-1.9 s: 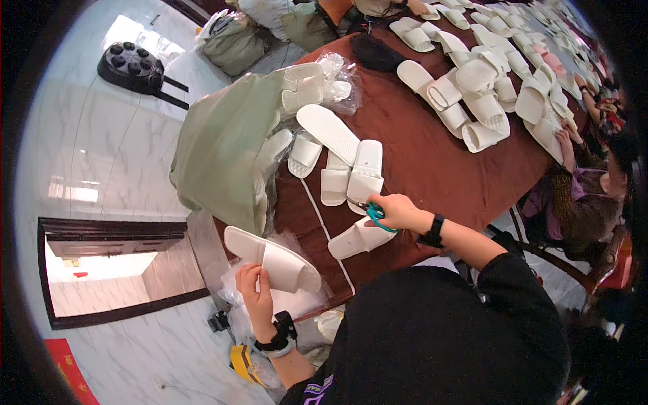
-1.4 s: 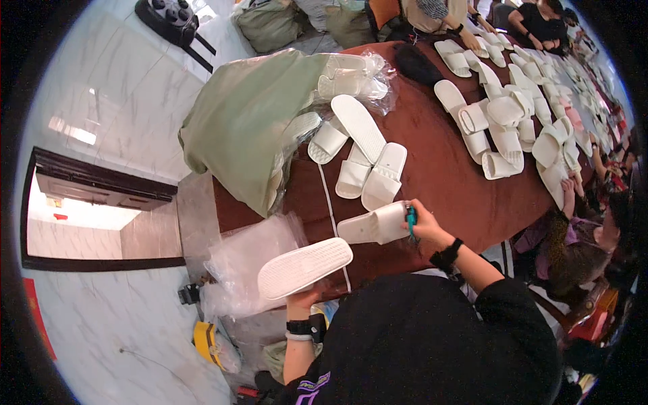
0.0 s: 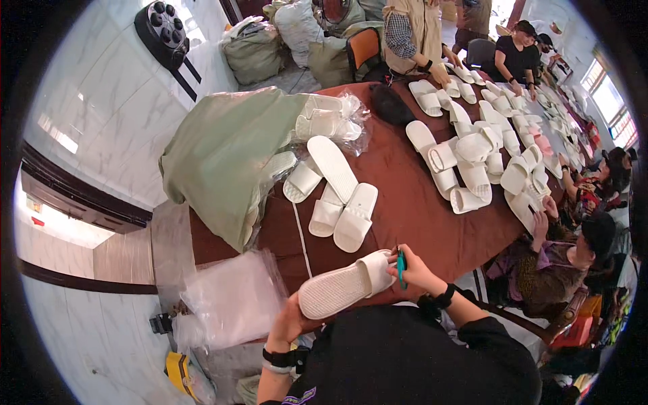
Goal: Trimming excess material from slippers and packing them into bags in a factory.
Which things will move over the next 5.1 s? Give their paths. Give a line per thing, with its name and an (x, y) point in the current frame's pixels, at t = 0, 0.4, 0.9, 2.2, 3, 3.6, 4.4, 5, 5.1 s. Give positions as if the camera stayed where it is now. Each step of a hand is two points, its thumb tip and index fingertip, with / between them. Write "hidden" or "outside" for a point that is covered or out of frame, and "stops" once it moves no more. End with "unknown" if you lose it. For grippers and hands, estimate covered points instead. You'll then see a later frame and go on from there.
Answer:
teal-handled scissors: (401, 264) (395, 265) (456, 238) (348, 274) (359, 251) (318, 259) (431, 184) (422, 233) (415, 243)
white slipper: (335, 291) (340, 289) (401, 214) hidden hidden hidden hidden hidden hidden
white slipper: (369, 275) (370, 275) (426, 217) hidden hidden hidden hidden hidden hidden
white slipper: (355, 217) (355, 217) (355, 217) (294, 238) (274, 242) (206, 261) (289, 271) (323, 271) (327, 270)
white slipper: (326, 211) (326, 211) (326, 211) (331, 261) (328, 269) (332, 284) (377, 196) (368, 254) (371, 256)
left hand: (296, 290)/(312, 283) (326, 288)/(322, 279) (322, 230)/(327, 228) (278, 268)/(274, 258) (264, 282)/(260, 269) (201, 309)/(194, 295) (260, 295)/(261, 287) (287, 270)/(303, 259) (295, 267)/(310, 259)
right hand: (386, 273)/(390, 256) (391, 266)/(395, 251) (450, 229)/(446, 220) (343, 264)/(334, 284) (353, 233)/(344, 255) (321, 271)/(319, 250) (414, 176)/(420, 173) (412, 231)/(407, 228) (401, 247)/(395, 241)

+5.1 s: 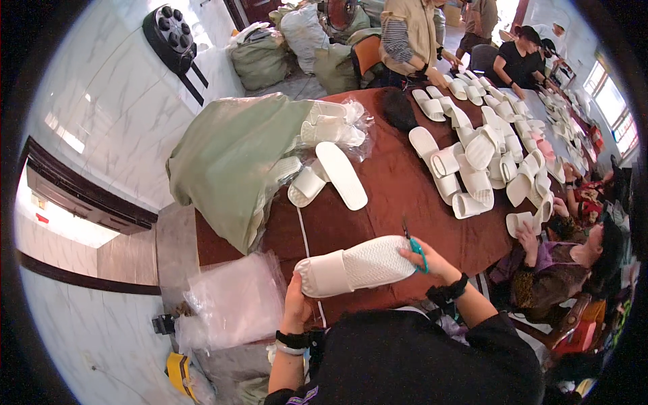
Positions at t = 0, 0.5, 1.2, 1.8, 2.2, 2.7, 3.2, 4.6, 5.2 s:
teal-handled scissors: (414, 248) (466, 216) (448, 227) (398, 273) (383, 284) (379, 278) (368, 283) (330, 262) (348, 250)
white slipper: (328, 274) (444, 186) hidden hidden hidden hidden hidden hidden hidden
white slipper: (372, 261) (431, 161) hidden hidden hidden hidden hidden hidden hidden
white slipper: (341, 175) (341, 175) (358, 188) (357, 289) (356, 296) (353, 298) (351, 302) (337, 303) (269, 288)
white slipper: (308, 183) (308, 183) (328, 175) (357, 265) stops
left hand: (296, 271)/(312, 263) (339, 215)/(340, 223) (348, 220)/(345, 213) (317, 294)/(325, 290) (314, 302)/(322, 297) (311, 308)/(319, 301) (311, 312)/(318, 305) (346, 306)/(356, 294) (227, 298)/(237, 282)
right hand: (400, 252)/(395, 246) (463, 206)/(455, 203) (444, 225)/(438, 222) (392, 280)/(397, 284) (376, 292)/(380, 288) (375, 291)/(380, 275) (354, 282)/(367, 290) (339, 264)/(331, 255) (356, 258)/(348, 243)

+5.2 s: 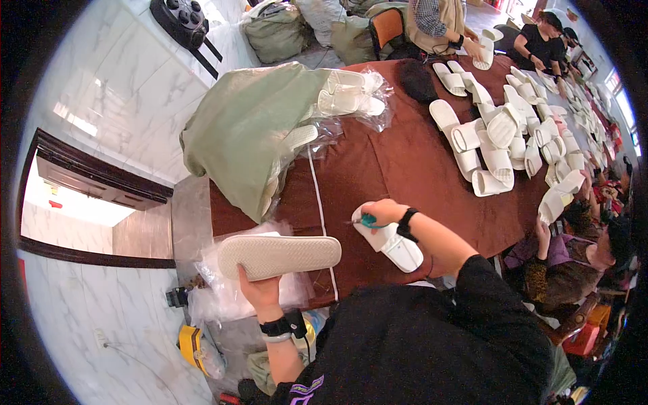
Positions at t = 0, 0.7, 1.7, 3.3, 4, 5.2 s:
teal-handled scissors: (364, 220) (432, 198) (426, 232) (405, 248) (419, 247) (419, 247)
white slipper: (279, 255) (321, 210) (341, 235) hidden hidden hidden
white slipper: (389, 239) (391, 196) (393, 235) hidden hidden hidden
green woven sack: (248, 132) (248, 132) (248, 132) (248, 135) (258, 129) (297, 97)
left hand: (237, 266)/(248, 250) (279, 233)/(284, 219) (335, 247)/(330, 233) (194, 135)/(180, 142) (297, 166)/(294, 168) (298, 228)/(264, 209)
right hand: (371, 229)/(364, 213) (424, 192)/(421, 192) (419, 234)/(422, 218) (407, 249)/(397, 235) (381, 176)/(368, 167) outside

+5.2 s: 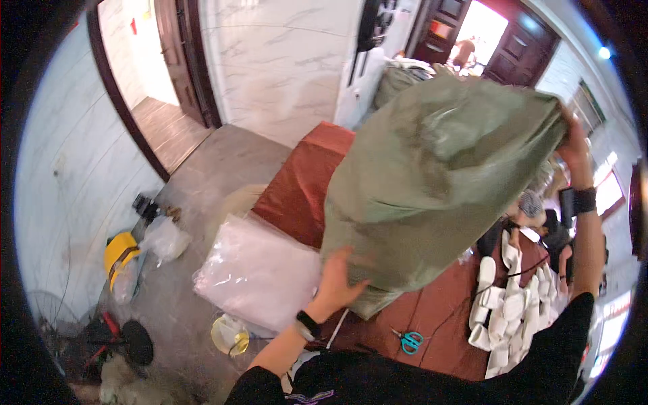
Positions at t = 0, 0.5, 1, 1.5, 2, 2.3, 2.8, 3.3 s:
green woven sack: (435, 187) (531, 235) (520, 171) (506, 241) (458, 354) (127, 319) hidden hidden
left hand: (370, 286)/(359, 251) (433, 280)/(423, 224) (453, 121)/(457, 112) (428, 159)/(432, 150) (238, 240)/(229, 198) (100, 335)/(95, 326) (155, 389)/(154, 393) (167, 314)/(156, 306)

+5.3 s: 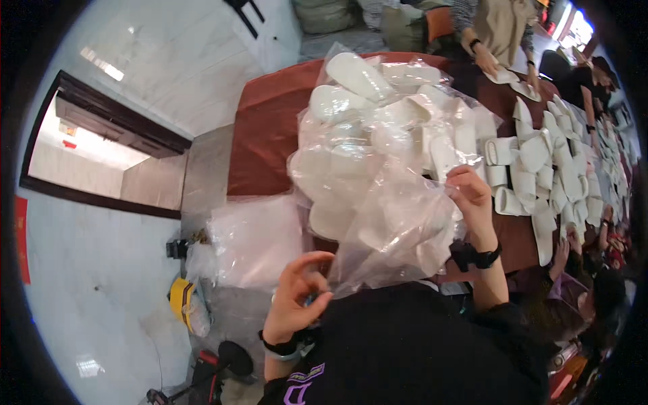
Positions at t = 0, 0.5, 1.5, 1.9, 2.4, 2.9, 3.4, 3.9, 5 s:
clear plastic bag: (395, 228) (353, 218) (290, 224) (234, 274) (263, 241) (267, 238) (259, 242) stops
clear plastic bag: hidden hidden hidden hidden hidden (372, 195) (372, 195) (373, 201) (340, 160)
white slipper: hidden hidden hidden hidden hidden hidden hidden (424, 222) (354, 205)
white slipper: hidden hidden hidden hidden hidden hidden hidden (380, 238) (336, 145)
left hand: (327, 295)/(316, 258) (233, 290)/(192, 251) (211, 290)/(162, 257) (211, 293)/(201, 280) (206, 255)/(213, 255) (216, 242)/(209, 240) (340, 244)/(336, 229) (346, 231)/(346, 230) (253, 157)/(251, 146)
right hand: (445, 193)/(446, 187) (427, 187)/(413, 153) (260, 154)/(248, 142) (252, 300)/(224, 262) (347, 192)/(341, 175) (419, 211)/(426, 190) (443, 230)/(457, 214) (456, 219)/(451, 219) (410, 227)/(400, 205)

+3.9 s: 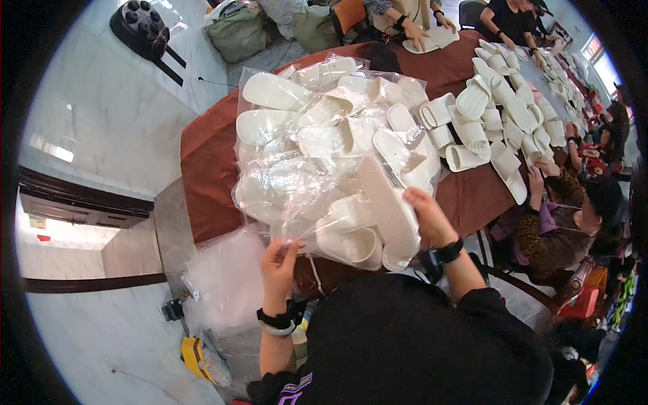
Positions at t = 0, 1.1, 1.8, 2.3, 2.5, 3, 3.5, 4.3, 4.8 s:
clear plastic bag: (319, 208) (272, 180) (304, 192) (266, 168) (247, 166) (130, 221) (208, 263) (243, 274) (186, 294)
clear plastic bag: (407, 157) (407, 157) (407, 157) (407, 157) (407, 157) (429, 162) (418, 135) (348, 71) (210, 241)
white slipper: (388, 208) (313, 216) (333, 180) (311, 174) (307, 174) (312, 176) hidden hidden hidden
white slipper: (346, 238) (272, 166) (275, 170) (261, 161) (277, 196) (287, 203) hidden hidden hidden
left hand: (299, 245)/(299, 244) (192, 206)/(188, 196) (266, 196)/(291, 184) (220, 162)/(235, 167) (173, 166)/(192, 145) (76, 302)/(65, 268) (197, 310)/(194, 304) (203, 297)/(186, 294) (303, 329)/(237, 277)
right hand: (405, 194)/(400, 197) (357, 220)/(341, 203) (340, 235)/(329, 225) (401, 204)/(390, 203) (443, 186)/(441, 183) (449, 174)/(439, 174) (445, 113)/(451, 100) (391, 4)/outside (258, 294)/(233, 271)

